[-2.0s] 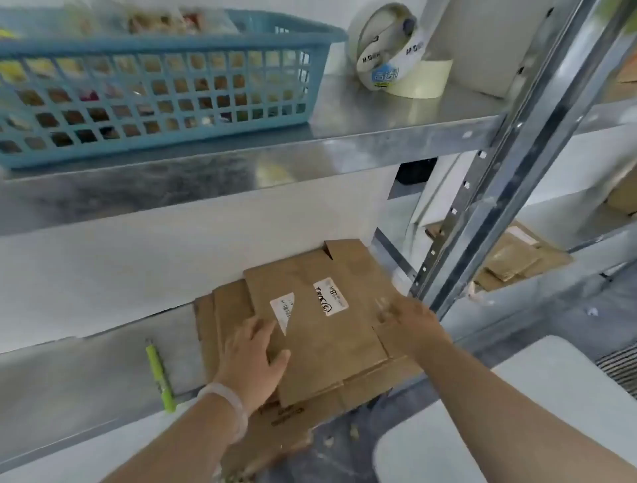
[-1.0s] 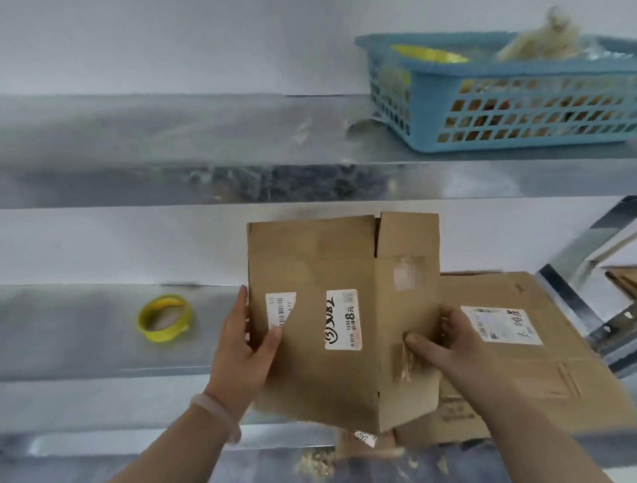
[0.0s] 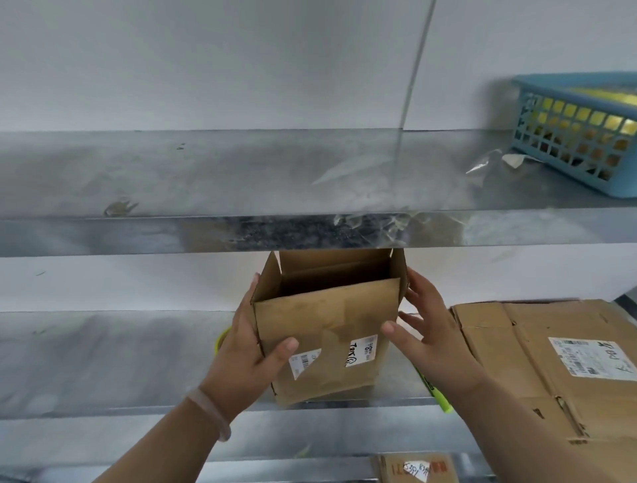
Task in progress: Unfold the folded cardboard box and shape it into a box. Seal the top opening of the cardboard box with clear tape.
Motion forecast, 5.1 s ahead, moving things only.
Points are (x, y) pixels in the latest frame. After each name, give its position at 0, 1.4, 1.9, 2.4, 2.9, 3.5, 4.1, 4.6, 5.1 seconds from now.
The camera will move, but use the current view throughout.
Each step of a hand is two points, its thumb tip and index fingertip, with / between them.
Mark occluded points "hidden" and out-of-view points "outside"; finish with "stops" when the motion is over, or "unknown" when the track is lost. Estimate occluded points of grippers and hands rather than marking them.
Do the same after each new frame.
brown cardboard box: (328, 324) (336, 323) (337, 324) (352, 338) (338, 335) (335, 339) (335, 354) stops
yellowish clear tape roll: (222, 342) (222, 342) (222, 342) (222, 342) (222, 342) (222, 342) (222, 342) (222, 342) (230, 326)
left hand: (299, 337)/(261, 275) (307, 320)/(307, 291) (309, 301)/(287, 250) (314, 314)/(311, 288) (304, 323)/(298, 292) (302, 342)/(294, 306) (296, 336)/(296, 311) (258, 337)/(263, 315) (235, 345)/(234, 343)
right hand: (384, 318)/(400, 266) (390, 320)/(380, 304) (370, 308)/(390, 246) (385, 350)/(390, 287) (364, 350)/(376, 289) (365, 371)/(371, 305) (362, 367)/(366, 310) (351, 357)/(348, 316) (349, 356)/(350, 320)

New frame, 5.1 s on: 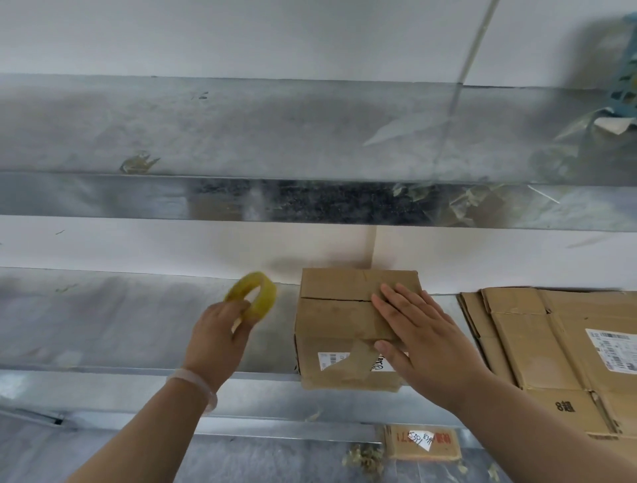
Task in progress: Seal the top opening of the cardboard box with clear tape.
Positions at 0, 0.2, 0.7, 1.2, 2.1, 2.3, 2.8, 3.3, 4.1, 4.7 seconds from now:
yellowish clear tape roll: (251, 297) (303, 265) (392, 289) (407, 290) (378, 282) (392, 285) (421, 288) (438, 290) (442, 288) (432, 289)
left hand: (256, 317)/(254, 314) (287, 269)/(298, 273) (383, 261)/(377, 277) (404, 266)/(386, 282) (382, 261)/(358, 267) (375, 260)/(375, 266) (408, 273)/(393, 274) (419, 276)/(401, 279) (430, 278)/(400, 275) (423, 276)/(397, 277)
right hand: (376, 337)/(377, 299) (375, 338)/(375, 296) (404, 286)/(385, 294) (421, 274)/(420, 291) (436, 277)/(429, 288) (440, 279)/(428, 289) (476, 295)/(467, 301) (419, 316)/(415, 330) (434, 312)/(424, 288) (390, 317)/(427, 254)

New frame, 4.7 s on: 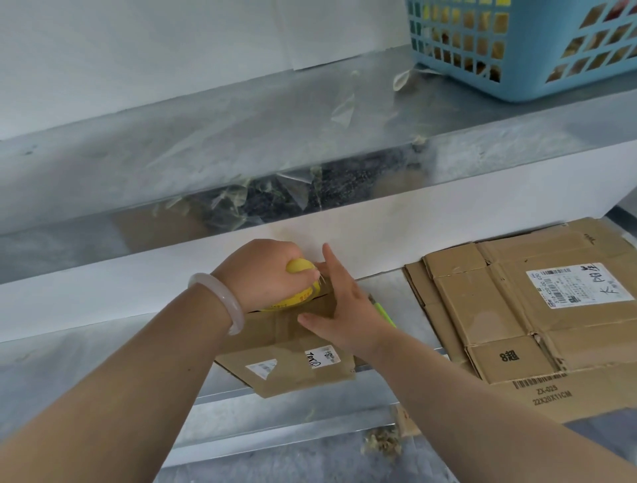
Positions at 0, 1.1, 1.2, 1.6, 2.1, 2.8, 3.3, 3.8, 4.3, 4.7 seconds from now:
brown cardboard box: (287, 337) (282, 331) (282, 332) (283, 329) (284, 329) (276, 328) (274, 329) (277, 331) (289, 325) (283, 329)
yellowish clear tape roll: (296, 284) (203, 295) (194, 296) (187, 304) (169, 322) (216, 336) (214, 342) (193, 352) (181, 346) (183, 348)
left hand: (316, 267)/(300, 273) (207, 285)/(222, 268) (207, 293)/(224, 272) (184, 295)/(213, 261) (172, 303)/(191, 294) (218, 319)/(233, 318) (216, 319)/(232, 325) (194, 332)/(195, 320) (192, 344)/(200, 317) (205, 349)/(199, 316)
right hand: (301, 313)/(328, 242) (302, 310)/(298, 259) (302, 309)/(297, 260) (303, 310)/(291, 265) (304, 310)/(292, 268) (264, 318)/(290, 273) (217, 343)/(247, 290) (224, 351)/(245, 299) (237, 341)/(264, 312) (232, 350)/(243, 295)

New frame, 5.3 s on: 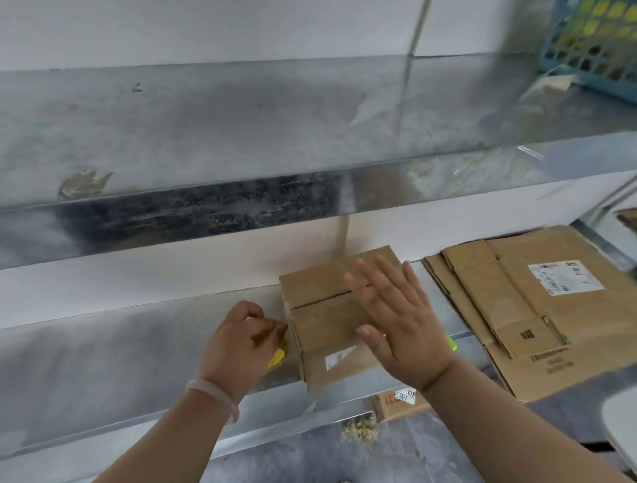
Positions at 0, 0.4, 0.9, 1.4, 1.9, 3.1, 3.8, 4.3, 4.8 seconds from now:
yellowish clear tape roll: (273, 356) (269, 363) (256, 363) (249, 364) (246, 364) (242, 361) (240, 362) (239, 372) (224, 336)
green utility knife: (451, 343) (428, 326) (420, 308) (282, 367) (266, 362) (249, 328) (252, 331) (269, 332) (360, 325)
left hand: (281, 327)/(285, 329) (275, 334)/(284, 335) (279, 330)/(281, 330) (265, 328)/(270, 327) (263, 326)/(269, 323) (261, 323)/(262, 331) (257, 322)/(259, 329) (253, 331)/(253, 339) (242, 325)/(241, 327)
right hand: (359, 314)/(352, 271) (430, 332)/(434, 329) (425, 340)/(415, 345) (295, 377)/(306, 379) (287, 392)/(277, 337) (288, 379)/(268, 313) (288, 384)/(268, 317) (300, 381)/(282, 318) (370, 360)/(370, 315)

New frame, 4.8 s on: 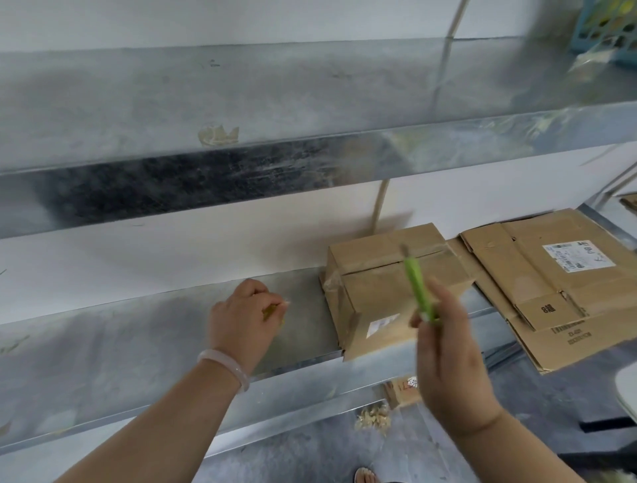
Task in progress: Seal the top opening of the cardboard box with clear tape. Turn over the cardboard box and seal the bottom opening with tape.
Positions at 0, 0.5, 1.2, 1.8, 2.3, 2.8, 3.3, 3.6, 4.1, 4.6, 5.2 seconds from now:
brown cardboard box: (391, 289) (391, 289) (396, 283) (389, 286) (388, 288) (394, 286) (388, 289) (399, 291) (424, 287) (369, 295) (362, 286)
yellowish clear tape roll: (268, 313) (252, 319) (243, 328) stops
green utility knife: (418, 287) (456, 278) hidden hidden hidden (468, 277) stops
left hand: (285, 302)/(282, 305) (291, 331)/(281, 341) (334, 278)/(314, 259) (368, 247)/(343, 259) (334, 251)/(312, 242) (382, 281)/(350, 272) (348, 267)/(311, 253) (353, 287)/(321, 259) (370, 357)/(340, 297) (351, 355)/(319, 301) (325, 350)/(300, 305)
right hand: (425, 321)/(424, 280) (470, 299)/(449, 274) (440, 244)/(426, 235) (395, 243)/(412, 245) (424, 237)/(421, 221) (420, 269)/(399, 245) (420, 258)/(423, 227) (435, 272)/(425, 276) (453, 322)/(435, 249) (387, 341)/(360, 298) (395, 333)/(367, 294)

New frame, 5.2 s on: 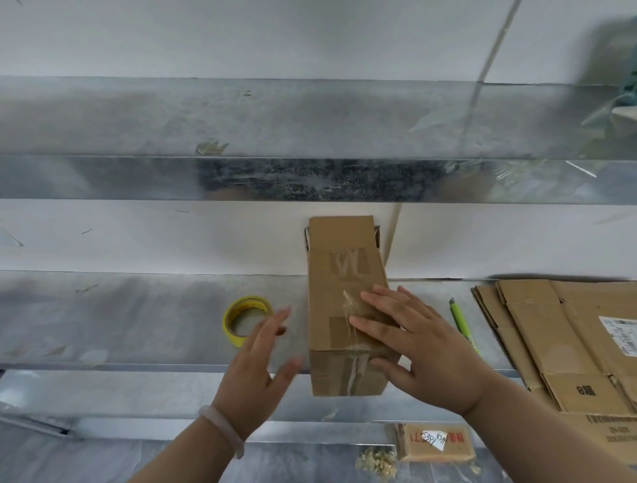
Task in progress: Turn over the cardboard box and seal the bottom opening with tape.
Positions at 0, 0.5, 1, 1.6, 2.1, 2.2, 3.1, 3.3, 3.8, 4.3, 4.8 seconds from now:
yellowish clear tape roll: (248, 321) (247, 312) (278, 285) (262, 288) (267, 296) (275, 299) (264, 344) (271, 347) (282, 337) stops
left hand: (302, 356)/(290, 309) (247, 337)/(248, 330) (275, 315)/(277, 303) (288, 290)/(267, 289) (303, 310)/(279, 294) (307, 314)/(282, 297) (287, 347)/(263, 343) (286, 345)/(273, 337) (302, 344)/(285, 332) (305, 339)/(290, 337) (304, 338)/(292, 334)
right hand: (371, 358)/(353, 313) (351, 346)/(345, 301) (308, 290)/(307, 272) (341, 277)/(331, 286) (332, 297)/(334, 303) (339, 289)/(335, 297) (427, 343)/(419, 347) (425, 348)/(418, 349) (410, 344)/(405, 345) (388, 348)/(385, 338) (401, 323)/(394, 300)

